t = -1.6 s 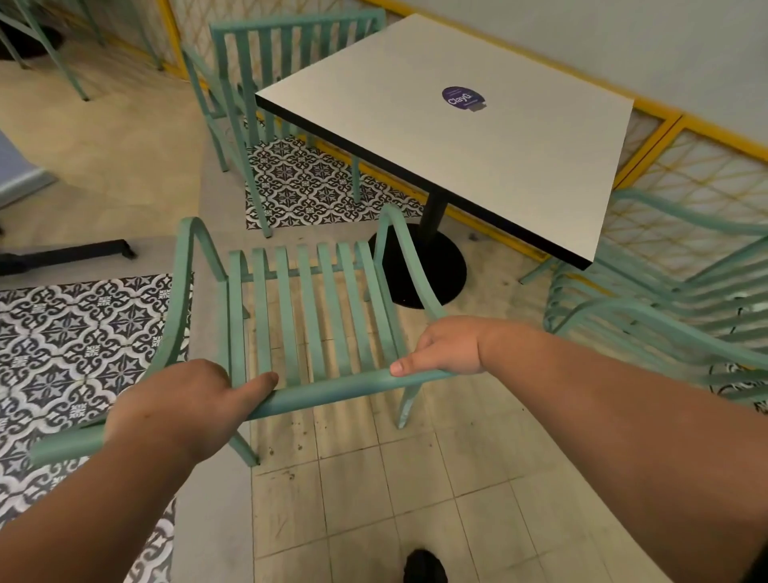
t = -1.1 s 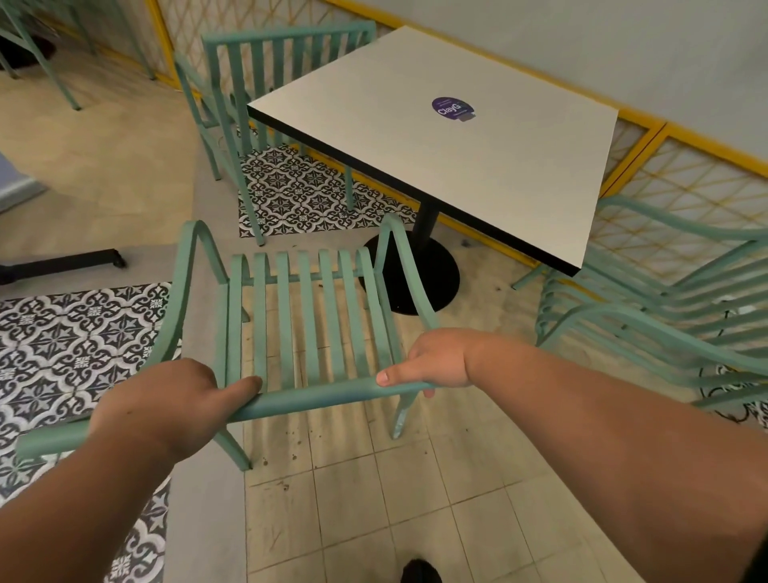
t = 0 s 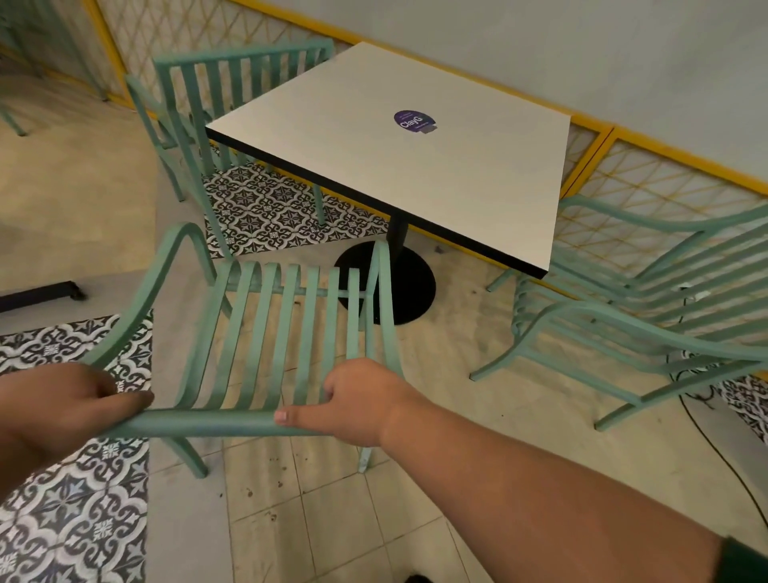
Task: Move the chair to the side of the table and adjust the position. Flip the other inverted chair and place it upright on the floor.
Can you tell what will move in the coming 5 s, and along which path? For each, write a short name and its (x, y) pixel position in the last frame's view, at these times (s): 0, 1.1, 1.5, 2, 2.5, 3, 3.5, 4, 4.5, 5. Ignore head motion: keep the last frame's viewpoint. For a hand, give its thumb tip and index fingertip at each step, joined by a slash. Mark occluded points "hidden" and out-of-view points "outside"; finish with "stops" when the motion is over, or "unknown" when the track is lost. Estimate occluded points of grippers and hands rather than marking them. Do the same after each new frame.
green slatted armchair: (282, 343) (285, 339) (290, 344) (278, 350) (278, 351) (281, 357) (286, 371) (299, 378) (304, 381) (281, 374)
left hand: (136, 386)/(111, 418) (283, 380)/(260, 418) (252, 394)/(228, 426) (191, 405)/(165, 423) (165, 361)/(142, 341) (203, 397)/(162, 417) (189, 456)/(149, 456) (214, 451)/(161, 473) (210, 446)/(206, 405) outside
right hand: (276, 413)/(347, 422) (362, 404)/(375, 409) (337, 428)/(356, 431) (295, 428)/(302, 429) (304, 427)/(334, 397) (310, 431)/(358, 365) (325, 478)/(356, 404) (340, 479)/(354, 460) (279, 508)/(293, 532) (4, 479)/(104, 383)

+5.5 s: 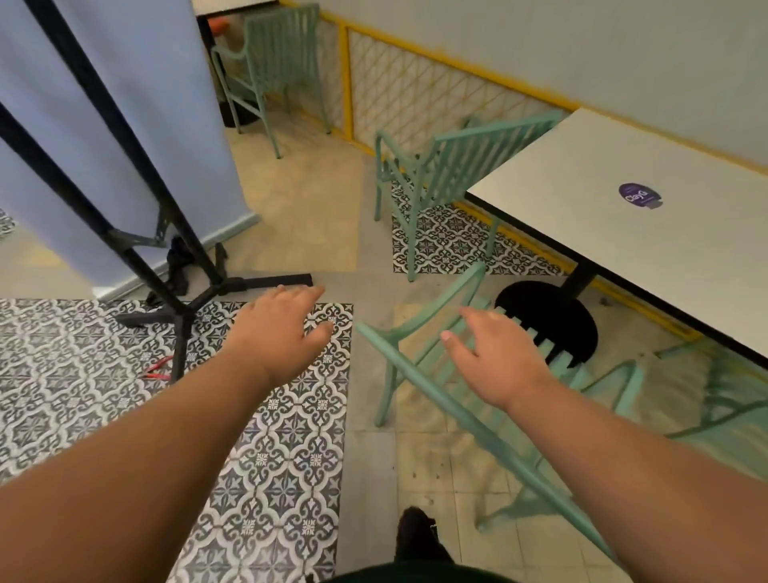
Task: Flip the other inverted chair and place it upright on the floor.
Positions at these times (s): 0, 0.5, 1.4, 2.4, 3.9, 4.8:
green slatted armchair: (454, 171) (454, 171) (454, 171) (454, 171) (448, 165) (431, 161)
left hand: (331, 318)/(320, 278) (291, 230)/(285, 205) (314, 116)/(320, 107) (419, 111)/(420, 103) (452, 145)/(453, 143) (410, 140)/(421, 142)
right hand: (446, 331)/(462, 309) (401, 231)/(420, 225) (399, 134)/(421, 139) (463, 117)/(474, 122) (465, 130)/(479, 135) (435, 128)/(447, 139)

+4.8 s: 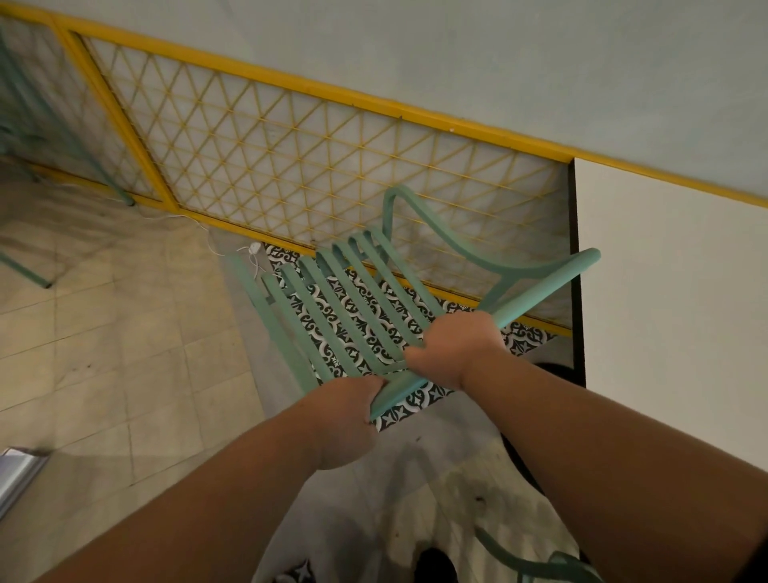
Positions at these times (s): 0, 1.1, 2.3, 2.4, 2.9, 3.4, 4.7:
green slatted armchair: (372, 322) (384, 322) (361, 317) (361, 317) (360, 313) (358, 314) (368, 313)
left hand: (369, 422)/(391, 398) (411, 386)/(414, 379) (310, 395)/(310, 393) (310, 396)/(312, 393) (414, 371)/(396, 367) (399, 365)/(390, 364) (410, 385)/(380, 375)
right hand: (408, 344)/(445, 361) (475, 299)/(511, 313) (422, 331)/(459, 349) (422, 333)/(458, 350) (417, 328)/(457, 350) (465, 323)/(515, 343) (425, 351)/(482, 374)

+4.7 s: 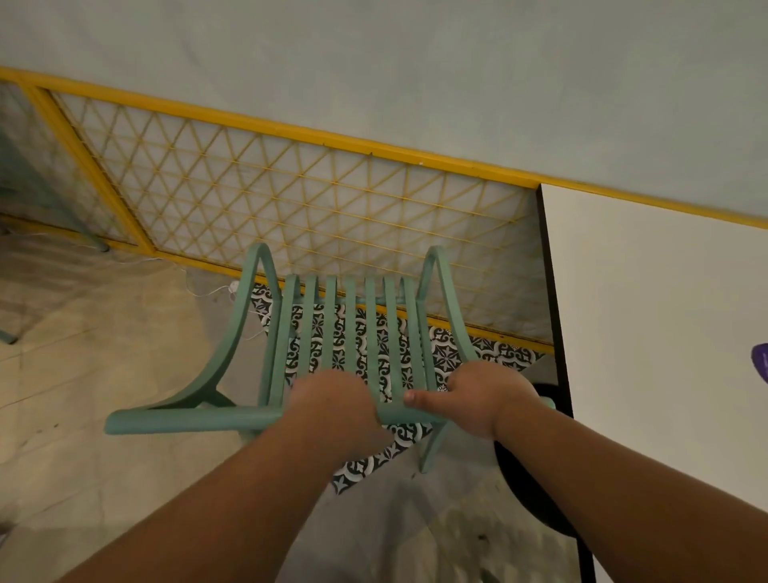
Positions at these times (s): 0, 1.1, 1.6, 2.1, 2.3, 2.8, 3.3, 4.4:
green slatted armchair: (348, 351) (351, 356) (350, 360) (339, 357) (335, 358) (340, 356) (337, 360) (316, 366)
left hand: (389, 433)/(357, 425) (388, 419)/(366, 419) (350, 428)/(331, 424) (319, 425)/(299, 416) (313, 423)/(292, 412) (302, 363)/(283, 348) (295, 370)/(289, 370) (238, 345)/(244, 364)
right hand: (400, 399)/(464, 416) (420, 415)/(461, 440) (385, 437)/(436, 466) (343, 436)/(394, 462) (333, 435)/(389, 460) (340, 429)/(382, 457) (388, 422)/(411, 419) (336, 435)/(381, 419)

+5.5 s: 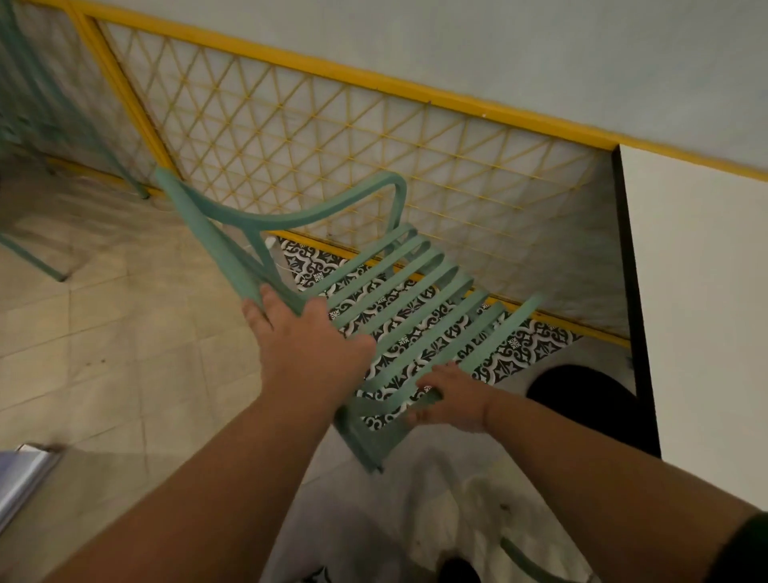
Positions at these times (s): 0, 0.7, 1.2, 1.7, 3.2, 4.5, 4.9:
left hand: (364, 335)/(316, 294) (314, 339)/(293, 305) (286, 321)/(282, 286) (275, 301)/(282, 277) (264, 265)/(238, 220) (244, 275)/(232, 219) (234, 260)/(227, 212)
right hand: (398, 418)/(418, 388) (415, 413)/(430, 381) (383, 416)/(414, 401) (373, 403)/(403, 394) (430, 385)/(464, 386) (410, 394)/(423, 394) (397, 377)/(420, 393)

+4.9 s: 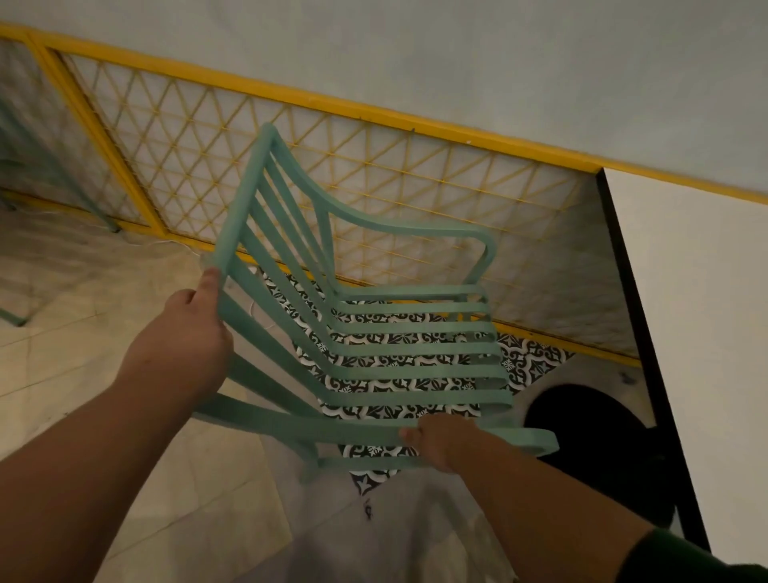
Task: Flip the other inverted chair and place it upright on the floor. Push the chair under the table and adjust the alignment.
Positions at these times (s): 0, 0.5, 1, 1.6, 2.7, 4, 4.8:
green slatted armchair: (366, 349) (374, 342) (380, 339) (368, 335) (368, 335) (388, 334) (420, 338)
left hand: (213, 313)/(204, 260) (219, 283)/(218, 233) (228, 273)/(215, 223) (185, 238)/(212, 207) (250, 52)/(293, 71) (298, 145)/(298, 164) (355, 157)/(337, 157)
right hand: (400, 426)/(424, 440) (394, 426)/(411, 434) (389, 428)/(410, 430) (430, 290)/(434, 291) (300, 162)/(321, 200) (250, 203)/(236, 237) (320, 221)/(287, 250)

